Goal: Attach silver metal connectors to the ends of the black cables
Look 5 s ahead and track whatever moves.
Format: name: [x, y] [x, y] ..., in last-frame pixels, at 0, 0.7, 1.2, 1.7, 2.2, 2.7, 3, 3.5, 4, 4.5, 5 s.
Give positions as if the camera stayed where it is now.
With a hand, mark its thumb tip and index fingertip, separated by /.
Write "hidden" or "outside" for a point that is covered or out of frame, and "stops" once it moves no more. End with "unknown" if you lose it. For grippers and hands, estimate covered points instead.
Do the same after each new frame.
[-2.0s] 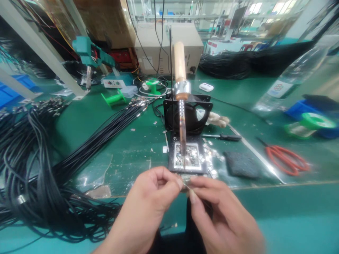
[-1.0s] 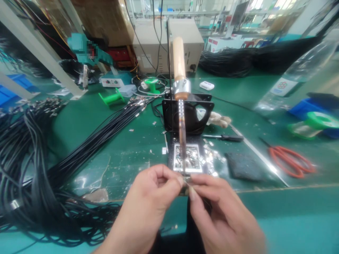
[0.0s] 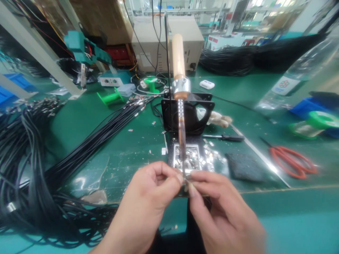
black cable with stripped end: [181, 182] [181, 182] [181, 183] [182, 183] [182, 183] [181, 184] [181, 184] [183, 187] [188, 212] [189, 233] [190, 245]
small silver connector: [188, 177] [188, 175] [188, 175] [188, 175] [188, 175] [188, 176] [188, 177] [189, 183] [196, 209] [195, 232] [196, 246]
left hand: [183, 179]/[180, 186] [183, 179]/[180, 186] [184, 180]/[180, 188] [184, 180]/[180, 188] [186, 179]/[181, 187] [184, 179]/[180, 187] [184, 180]/[180, 188] [187, 183]/[180, 195] [191, 210]/[185, 216] [194, 233]/[186, 236] [194, 248]/[189, 246]
right hand: [197, 188]/[191, 191] [196, 188]/[190, 191] [196, 188]/[190, 191] [198, 187]/[192, 190] [196, 188]/[191, 191] [198, 190]/[192, 193] [197, 189]/[191, 193] [200, 192]/[196, 195] [204, 197]/[204, 218] [198, 228]/[197, 241] [195, 241]/outside

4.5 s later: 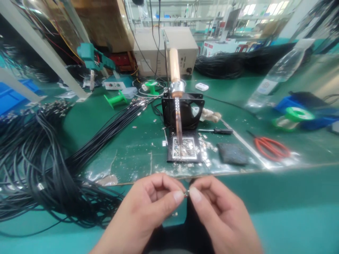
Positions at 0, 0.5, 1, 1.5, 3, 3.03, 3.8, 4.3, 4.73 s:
black cable with stripped end: [184, 194] [185, 203] [184, 205] [183, 200] [179, 178] [179, 176] [177, 161] stops
small silver connector: [189, 193] [189, 202] [188, 204] [187, 199] [184, 177] [184, 176] [182, 160] stops
left hand: [187, 192]/[182, 199] [187, 202]/[184, 205] [187, 202]/[186, 206] [185, 197]/[183, 204] [175, 173]/[181, 181] [174, 172]/[180, 180] [171, 160]/[179, 164] stops
right hand: [190, 187]/[190, 202] [188, 197]/[192, 216] [186, 195]/[192, 218] [188, 189]/[191, 212] [186, 170]/[187, 185] [186, 168]/[187, 184] [186, 155]/[185, 168] stops

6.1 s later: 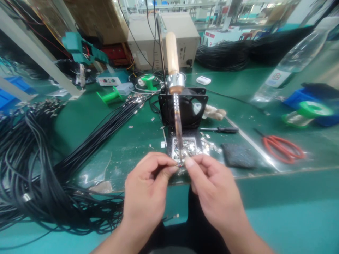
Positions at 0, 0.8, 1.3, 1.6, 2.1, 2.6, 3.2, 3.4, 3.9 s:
black cable with stripped end: [177, 167] [177, 166] [178, 166] [178, 166] [178, 166] [180, 174] [180, 178] [181, 177] [180, 171]
small silver connector: [183, 164] [183, 164] [184, 164] [184, 164] [184, 164] [208, 157] [212, 154] hidden hidden
left hand: [171, 164]/[178, 167] [172, 165]/[176, 169] [173, 164]/[177, 168] [173, 164]/[177, 167] [173, 165]/[177, 167] [177, 174]/[179, 179] [178, 177]/[179, 183] [179, 177]/[179, 182] [180, 172]/[179, 173]
right hand: [185, 157]/[183, 171] [185, 157]/[184, 172] [186, 157]/[185, 172] [186, 157]/[184, 171] [186, 157]/[185, 171] [210, 155]/[210, 163] [214, 155]/[217, 160] [211, 169]/[211, 169] [183, 182]/[177, 177]

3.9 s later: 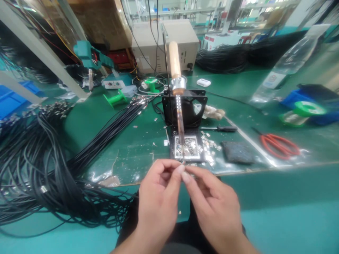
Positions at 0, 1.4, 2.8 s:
dark gray sponge pad: [237, 152] [237, 152] [180, 174]
left hand: [183, 165]/[181, 167] [179, 169]/[179, 173] [169, 183]/[166, 169]
right hand: [185, 174]/[180, 170] [230, 157]/[235, 153] [189, 167]/[194, 178]

